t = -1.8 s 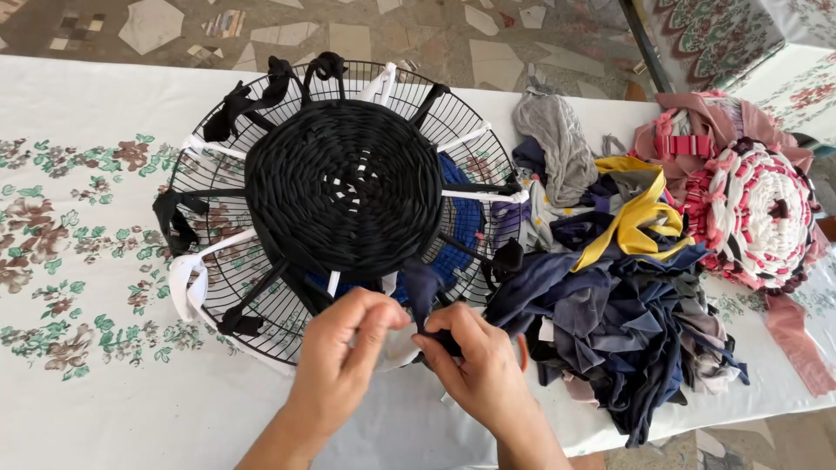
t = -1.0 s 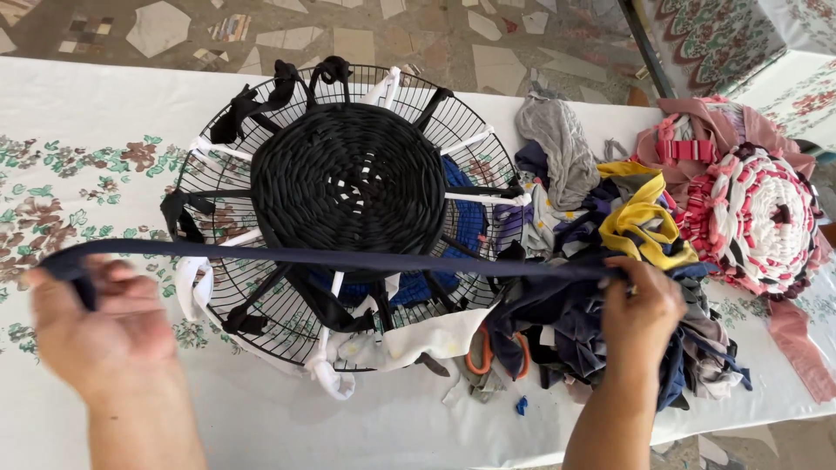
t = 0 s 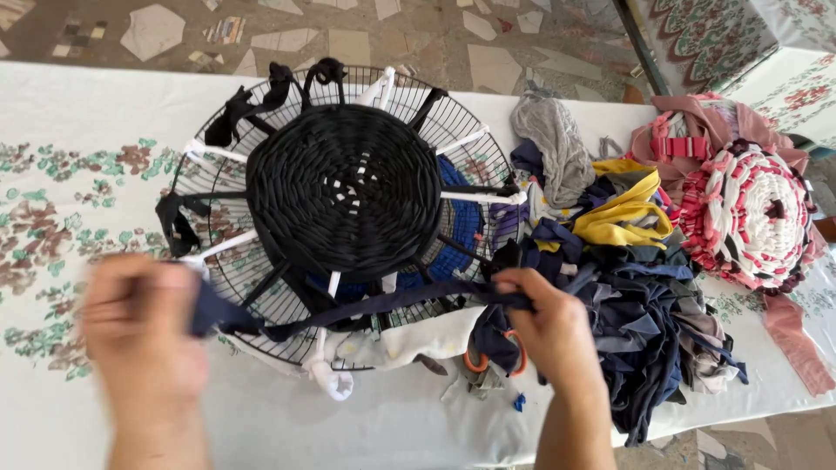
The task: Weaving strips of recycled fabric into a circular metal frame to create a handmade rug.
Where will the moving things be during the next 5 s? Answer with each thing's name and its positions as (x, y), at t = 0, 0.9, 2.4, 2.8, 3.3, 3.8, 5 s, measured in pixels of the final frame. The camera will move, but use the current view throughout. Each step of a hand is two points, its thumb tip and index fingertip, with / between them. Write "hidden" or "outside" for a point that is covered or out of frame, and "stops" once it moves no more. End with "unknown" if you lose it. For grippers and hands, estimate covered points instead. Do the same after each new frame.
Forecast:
long navy fabric strip: (353, 309) (287, 286) (288, 310) (283, 401) (339, 375) (307, 385) (299, 377)
left hand: (178, 281)/(163, 293) (121, 276)/(115, 279) (60, 308)/(77, 308) (37, 413)/(52, 395) (352, 395)/(349, 344) (437, 353)/(437, 313) (417, 345)/(425, 346)
right hand: (522, 303)/(512, 280) (529, 316)/(530, 297) (601, 272)/(594, 277) (531, 316)/(531, 322) (481, 350)/(479, 353) (467, 361)/(460, 336) (493, 341)/(513, 344)

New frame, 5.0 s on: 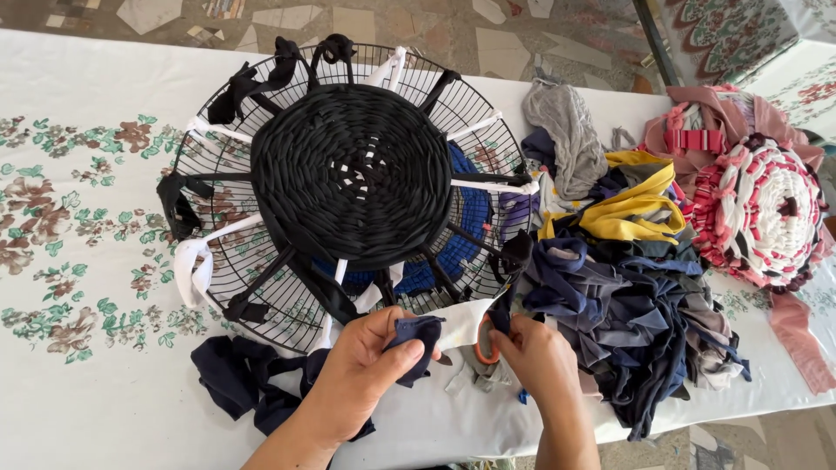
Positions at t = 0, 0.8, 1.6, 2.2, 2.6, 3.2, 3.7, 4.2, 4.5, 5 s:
long navy fabric strip: (294, 379) (284, 387) (269, 389) (290, 393) (328, 400) (272, 395) (268, 395) (266, 395) (268, 394) (273, 394)
orange-handled scissors: (496, 333) (508, 324) (660, 352) (477, 323) (475, 344) (448, 376) (450, 375) (454, 374) (454, 376) (468, 384)
left hand: (418, 347)/(425, 348) (406, 338)/(402, 340) (380, 320)/(390, 310) (433, 351)/(428, 359) (376, 301)/(383, 302) (398, 321)/(404, 326) (387, 309)/(391, 321) (381, 301)/(389, 312) (389, 310)/(397, 319) (416, 330)/(421, 335)
right hand: (493, 340)/(513, 344) (494, 346)/(528, 344) (662, 401)/(692, 376) (435, 369)/(448, 350) (470, 376)/(469, 361) (463, 435)/(446, 407) (457, 432)/(457, 413) (458, 422)/(475, 414) (458, 423)/(472, 415) (474, 446)/(490, 434)

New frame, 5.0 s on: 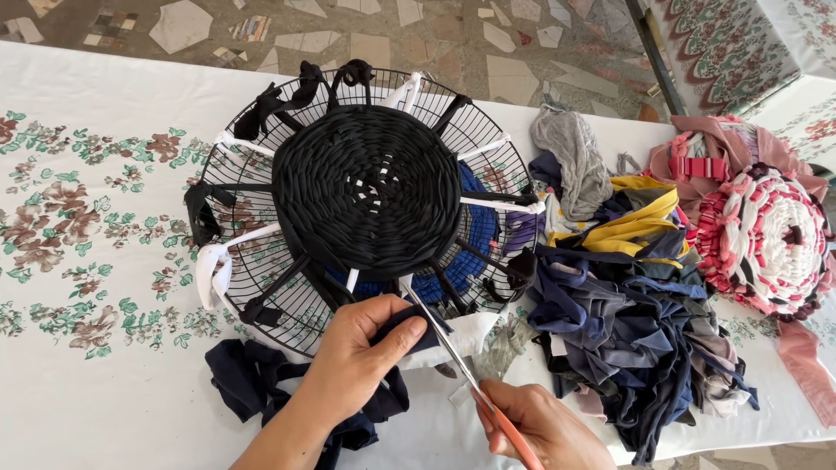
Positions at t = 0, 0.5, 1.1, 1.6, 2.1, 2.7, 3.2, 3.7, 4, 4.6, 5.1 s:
orange-handled scissors: (470, 380) (526, 390) (506, 327) (515, 322) (462, 380) (455, 378) (451, 377) (528, 328) (517, 334) (478, 301) (519, 290)
black fabric strip: (332, 292) (332, 292) (332, 292) (332, 292) (332, 292) (332, 292) (332, 292) (332, 292) (367, 306) (405, 313) (409, 303)
left hand: (422, 326)/(427, 331) (435, 339)/(429, 350) (444, 368)/(442, 358) (445, 372)/(431, 344) (388, 308)/(390, 310) (412, 337)/(411, 331) (407, 333)/(406, 328) (381, 350)/(383, 335) (370, 340)/(372, 312) (396, 332)/(395, 319) (416, 310)/(419, 293)
right hand: (475, 438)/(491, 429) (517, 442)/(517, 451) (451, 370)/(456, 348) (456, 362)/(465, 359) (480, 418)/(453, 398) (469, 432)/(464, 420) (460, 440)/(482, 425) (508, 366)/(501, 364) (503, 372)/(492, 370) (416, 348)/(434, 332) (457, 323)/(468, 309)

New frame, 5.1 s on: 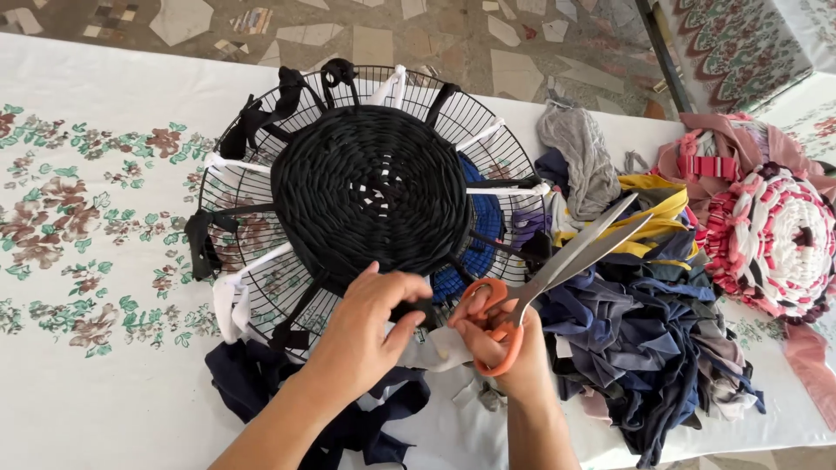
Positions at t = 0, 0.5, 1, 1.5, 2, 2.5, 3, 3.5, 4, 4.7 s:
long navy fabric strip: (346, 420) (346, 420) (346, 420) (346, 420) (346, 420) (346, 420) (346, 420) (389, 383) (380, 378) (387, 377)
orange-handled scissors: (526, 295) (521, 296) (518, 305) (519, 307) (584, 295) (578, 306) stops
black fabric strip: (415, 312) (421, 313) (421, 319) (412, 327) (386, 327) (394, 347) (368, 348) (370, 353) (373, 342) (387, 335)
left hand: (420, 313)/(424, 296) (421, 326)/(421, 298) (418, 335)/(415, 313) (425, 339)/(415, 319) (401, 327)/(390, 320) (405, 347)/(403, 331) (398, 349)/(391, 350) (393, 349)/(388, 342) (395, 334)/(401, 332) (391, 336)/(399, 334)
right hand: (461, 326)/(472, 312) (442, 330)/(458, 317) (435, 337)/(452, 320) (446, 337)/(462, 322) (581, 332)/(611, 332) (425, 344)/(426, 332) (404, 417)/(423, 405) (523, 378)/(517, 371) (447, 329)/(440, 336) (422, 349)/(423, 338)

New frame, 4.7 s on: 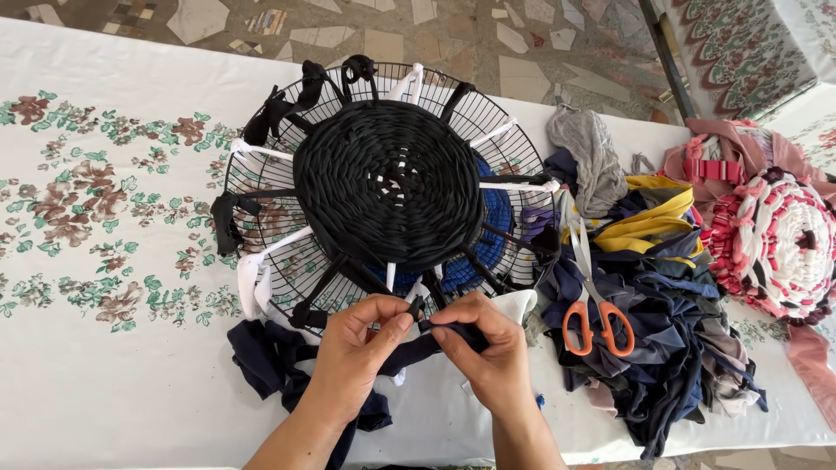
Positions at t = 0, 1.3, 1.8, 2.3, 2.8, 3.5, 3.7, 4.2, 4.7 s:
long navy fabric strip: (408, 352) (415, 348) (427, 343) (431, 341) (428, 344) (416, 350) (414, 354) (425, 344) (413, 351)
black fabric strip: (411, 308) (421, 318) (425, 316) (429, 315) (407, 300) (408, 308) (412, 310) (402, 312) (400, 310)
left hand: (406, 321)/(412, 319) (413, 327)/(415, 318) (424, 333)/(415, 311) (425, 332)/(417, 315) (418, 328)/(416, 318) (405, 333)/(397, 322) (413, 331)/(397, 299) (402, 373)/(413, 365) (416, 343)/(402, 329)
right hand: (435, 334)/(437, 323) (429, 326)/(432, 316) (426, 330)/(430, 319) (444, 312)/(435, 319) (438, 319)/(433, 323) (437, 318)/(440, 321) (438, 322)/(444, 326) (440, 318)/(444, 323) (427, 327)/(434, 331)

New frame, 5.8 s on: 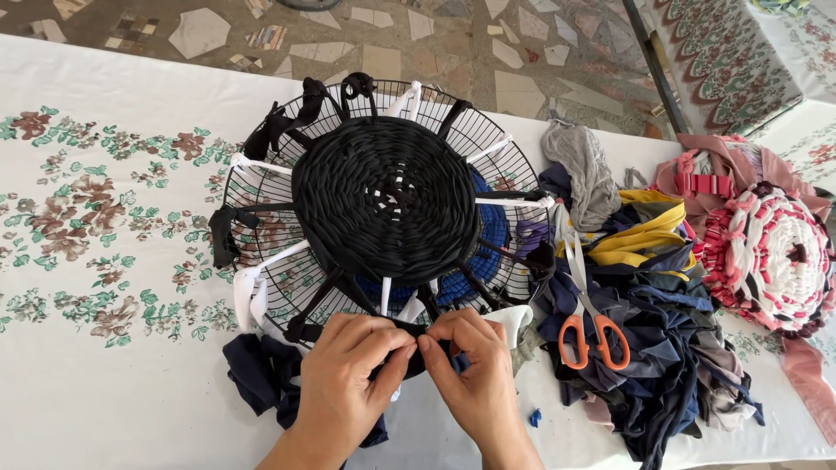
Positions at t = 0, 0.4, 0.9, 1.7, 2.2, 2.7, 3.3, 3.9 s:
long navy fabric strip: (411, 359) (404, 362) (402, 359) (383, 319) (414, 294) (399, 266) (384, 242) (391, 221)
black fabric strip: (398, 322) (400, 325) (396, 320) (390, 306) hidden hidden hidden hidden
left hand: (410, 350)/(402, 341) (385, 340)/(386, 340) (391, 341)/(399, 337) (316, 302)/(339, 304) (290, 229)/(294, 244) (252, 200)/(263, 215) (283, 168)/(292, 184) (270, 142)/(280, 151)
right hand: (421, 343)/(431, 346) (438, 328)/(443, 332) (435, 332)/(439, 336) (464, 335)/(467, 324) (570, 289)/(568, 298) (581, 304)/(579, 309) (582, 277)/(586, 289) (606, 258)/(603, 263)

